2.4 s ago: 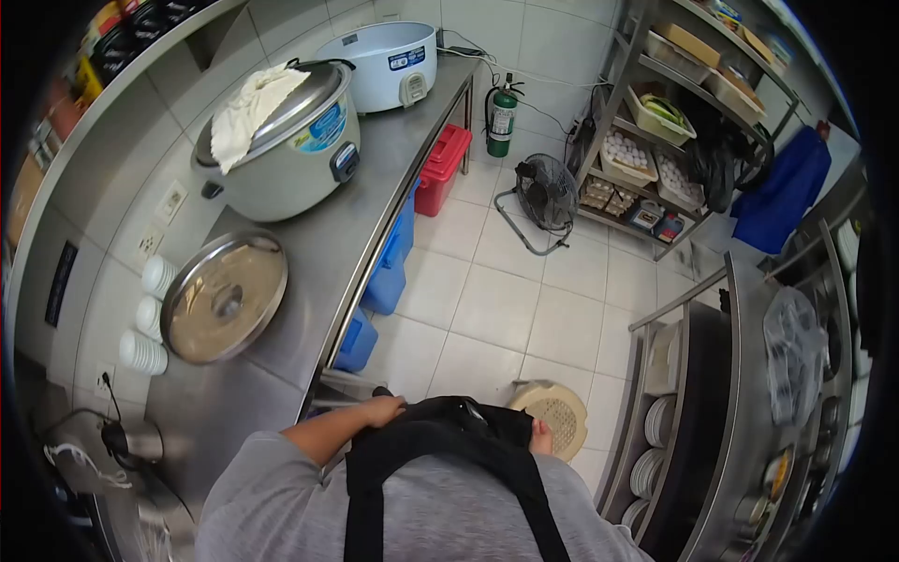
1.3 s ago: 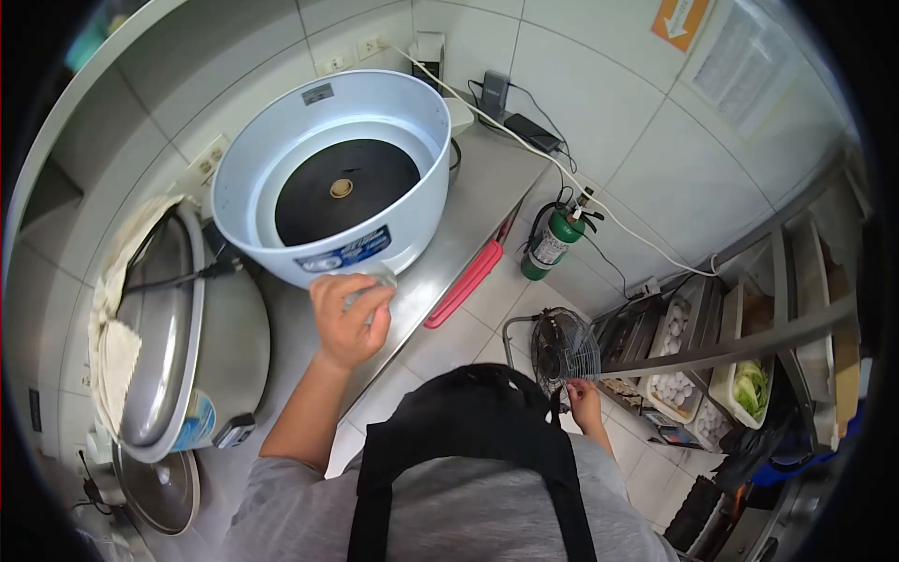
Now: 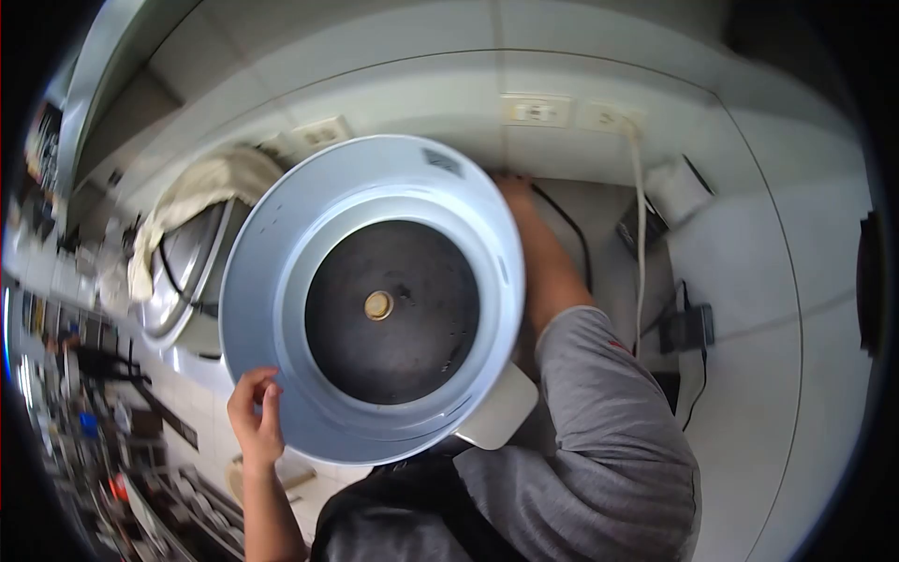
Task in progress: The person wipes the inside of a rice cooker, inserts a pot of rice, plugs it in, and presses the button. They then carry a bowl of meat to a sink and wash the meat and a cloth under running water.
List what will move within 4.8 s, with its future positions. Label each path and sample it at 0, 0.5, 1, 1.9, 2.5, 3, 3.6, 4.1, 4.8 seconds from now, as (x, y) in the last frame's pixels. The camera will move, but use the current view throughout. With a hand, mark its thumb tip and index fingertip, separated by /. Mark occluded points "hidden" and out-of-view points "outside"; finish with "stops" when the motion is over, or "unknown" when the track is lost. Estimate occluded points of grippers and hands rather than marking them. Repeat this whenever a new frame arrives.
white cloth: (190, 194) (190, 194) (194, 175) (353, 229) (405, 266) (216, 296) (286, 548) hidden hidden
black power cord with plug: (562, 219) (528, 434) (546, 358) (561, 238) (571, 202) (525, 126) (365, 235) outside (691, 386)
left hand: (264, 381)/(264, 369) (165, 230)/(162, 228) (127, 172)/(144, 158) (473, 287)/(473, 281) (469, 352)/(481, 330) (95, 390)/(79, 350) (251, 536)/(257, 526) (271, 516)/(271, 509) (193, 479)/(225, 503)
right hand: (482, 188)/(483, 171) (569, 270)/(582, 269) (559, 301)/(565, 290) (526, 232)/(528, 226) (479, 185)/(482, 183) (541, 146)/(544, 141) (459, 165)/(461, 157) (382, 484)/(360, 489) (706, 225)/(689, 218)

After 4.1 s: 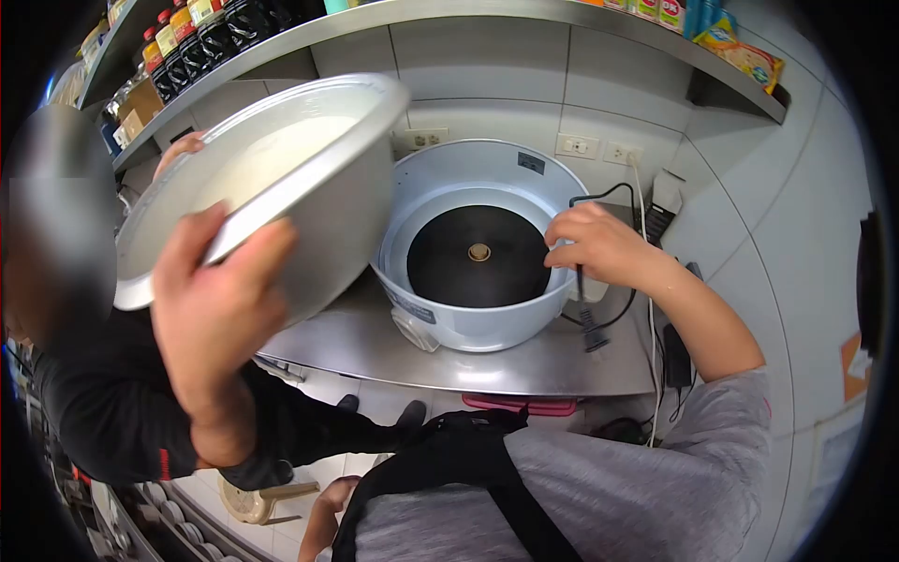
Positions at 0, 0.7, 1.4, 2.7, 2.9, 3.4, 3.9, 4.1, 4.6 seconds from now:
white cloth: hidden hidden hidden hidden hidden hidden (407, 476) (420, 421) (423, 381)
black power cord with plug: (583, 288) (676, 177) (633, 164) (629, 152) (627, 147) (620, 151) (612, 152) (582, 175) (582, 175)
left hand: (357, 438)/(359, 430) (557, 153)/(558, 178) (559, 260)/(567, 261) (282, 293)/(275, 292) (323, 404)/(318, 405) (403, 479)/(403, 483) (403, 471)/(397, 474) (410, 388)/(401, 383) (399, 355)/(397, 335)
right hand: (571, 258)/(561, 260) (676, 175)/(668, 179) (630, 171)/(630, 173) (636, 168)/(637, 163) (637, 165)/(638, 160) (624, 167)/(628, 166) (611, 157)/(625, 147) (591, 168)/(586, 163) (565, 207)/(555, 204)

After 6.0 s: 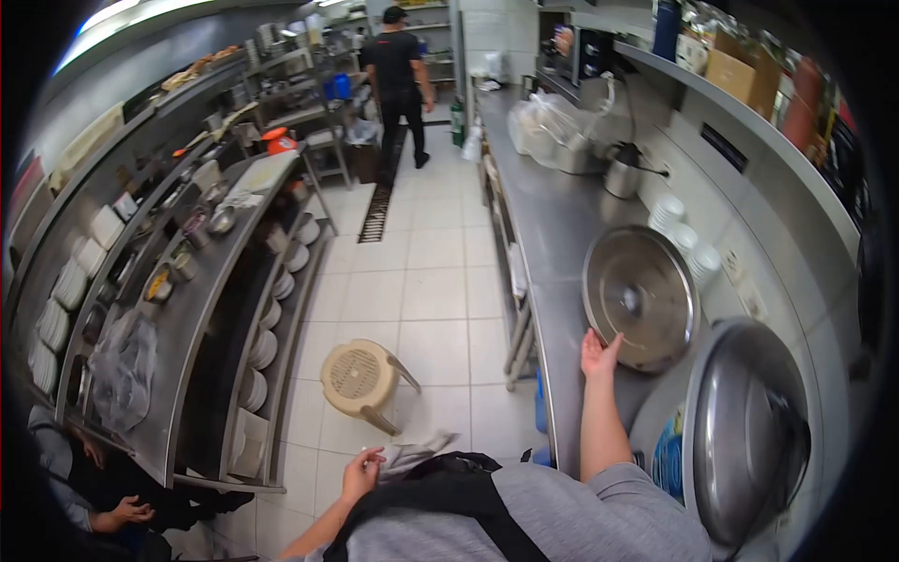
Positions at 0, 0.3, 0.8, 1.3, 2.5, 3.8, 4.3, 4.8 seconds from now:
white cloth: (412, 452) (350, 446) (431, 444) outside (356, 520) (497, 511) (509, 488) (508, 495)
round steel rice cooker lid: (639, 298) (612, 288) (564, 401) hidden hidden outside stops
left hand: (379, 459)/(384, 448) (400, 441)/(403, 434) (441, 399)/(447, 363) outside (378, 520)/(373, 507) (286, 538)/(286, 520) (293, 534)/(282, 510) (286, 538)/(276, 513)
right hand: (618, 333)/(599, 331) (587, 348)/(587, 338) (642, 523)/(646, 510) unknown

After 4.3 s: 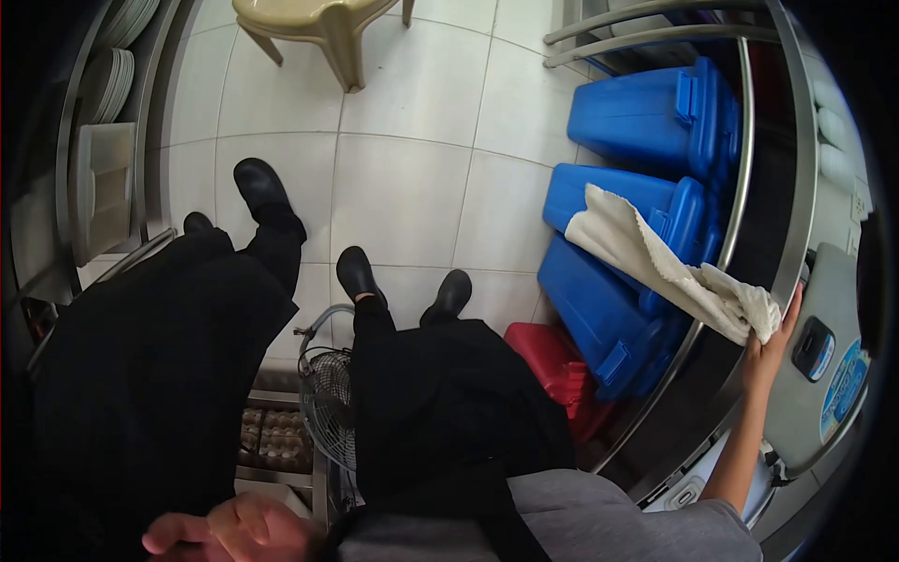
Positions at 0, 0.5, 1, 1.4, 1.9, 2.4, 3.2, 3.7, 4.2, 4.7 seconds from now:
white cloth: (671, 270) (657, 280) (665, 275) (659, 277) (662, 277) (686, 294) (758, 345) (783, 324) hidden hidden
left hand: outside/(145, 557) outside outside outside outside (330, 464)/(340, 407) (374, 464)/(357, 439) outside outside unknown
right hand: (763, 316)/(769, 289) (762, 313)/(769, 285) (761, 314)/(770, 285) (762, 313)/(772, 282) (762, 313)/(769, 286) (766, 324)/(777, 295) (774, 343)/(788, 322) (784, 340)/(800, 317) unknown

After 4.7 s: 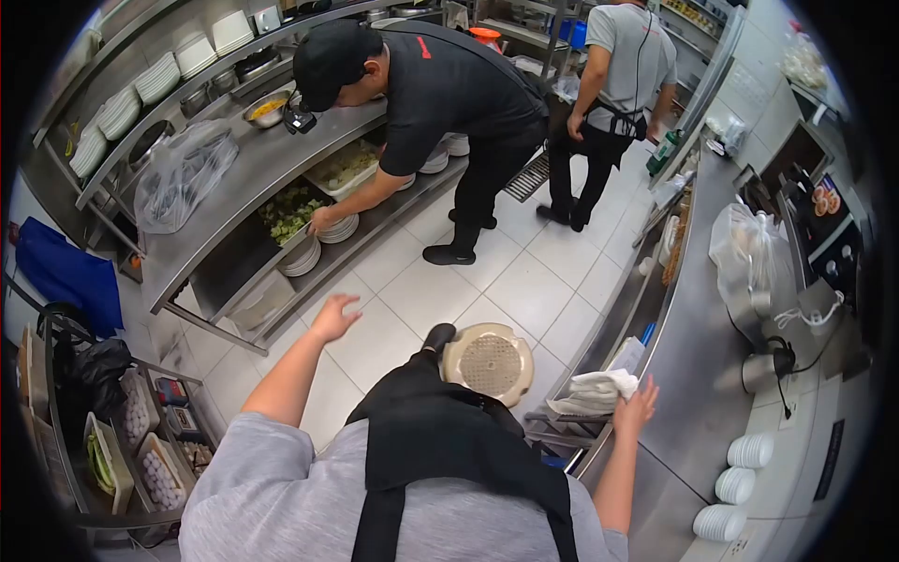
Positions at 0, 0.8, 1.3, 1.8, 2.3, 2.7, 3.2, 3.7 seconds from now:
white cloth: (596, 392) (592, 362) (633, 336) (659, 269) (679, 218) (688, 189) (715, 174) (708, 183)
left hand: (361, 311)/(359, 293) (538, 142)/(545, 137) (618, 163)/(626, 160) (549, 146)/(544, 142) (558, 157)/(556, 164) (644, 128)/(647, 131) (638, 138)/(640, 143) (633, 127)/(635, 131)
right hand: (622, 394)/(633, 382) (631, 372)/(641, 366) (642, 333)/(658, 338) (675, 280)/(681, 278) (683, 223)/(691, 232) (691, 186)/(698, 196) (736, 166)/(744, 175) (704, 182)/(712, 185)

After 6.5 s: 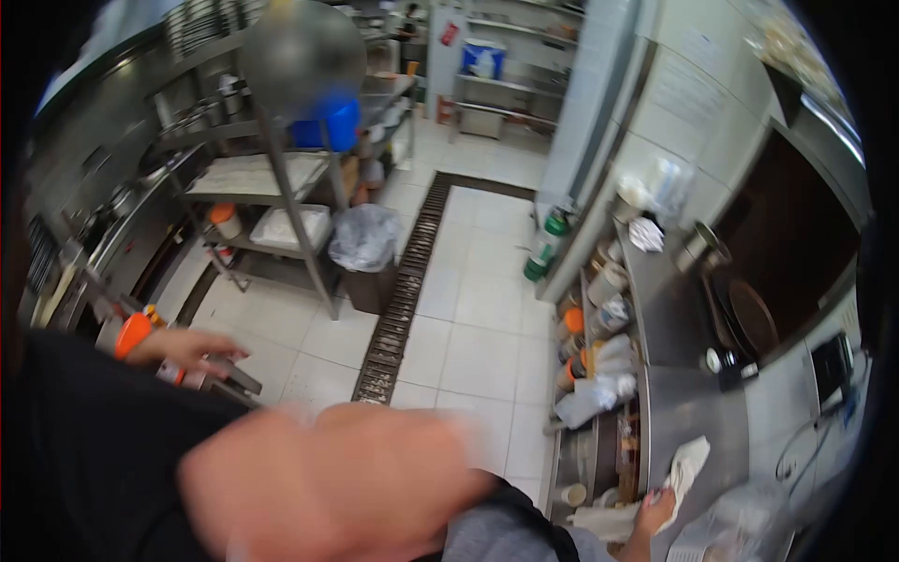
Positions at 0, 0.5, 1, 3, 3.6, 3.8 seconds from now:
white cloth: (674, 481) (686, 461) (699, 438) hidden (657, 234) (645, 247)
left hand: outside (777, 506)/(806, 491) (757, 339)/(798, 335) unknown
right hand: (653, 492)/(663, 489) (694, 513)/(736, 541) (667, 475)/(677, 471) unknown

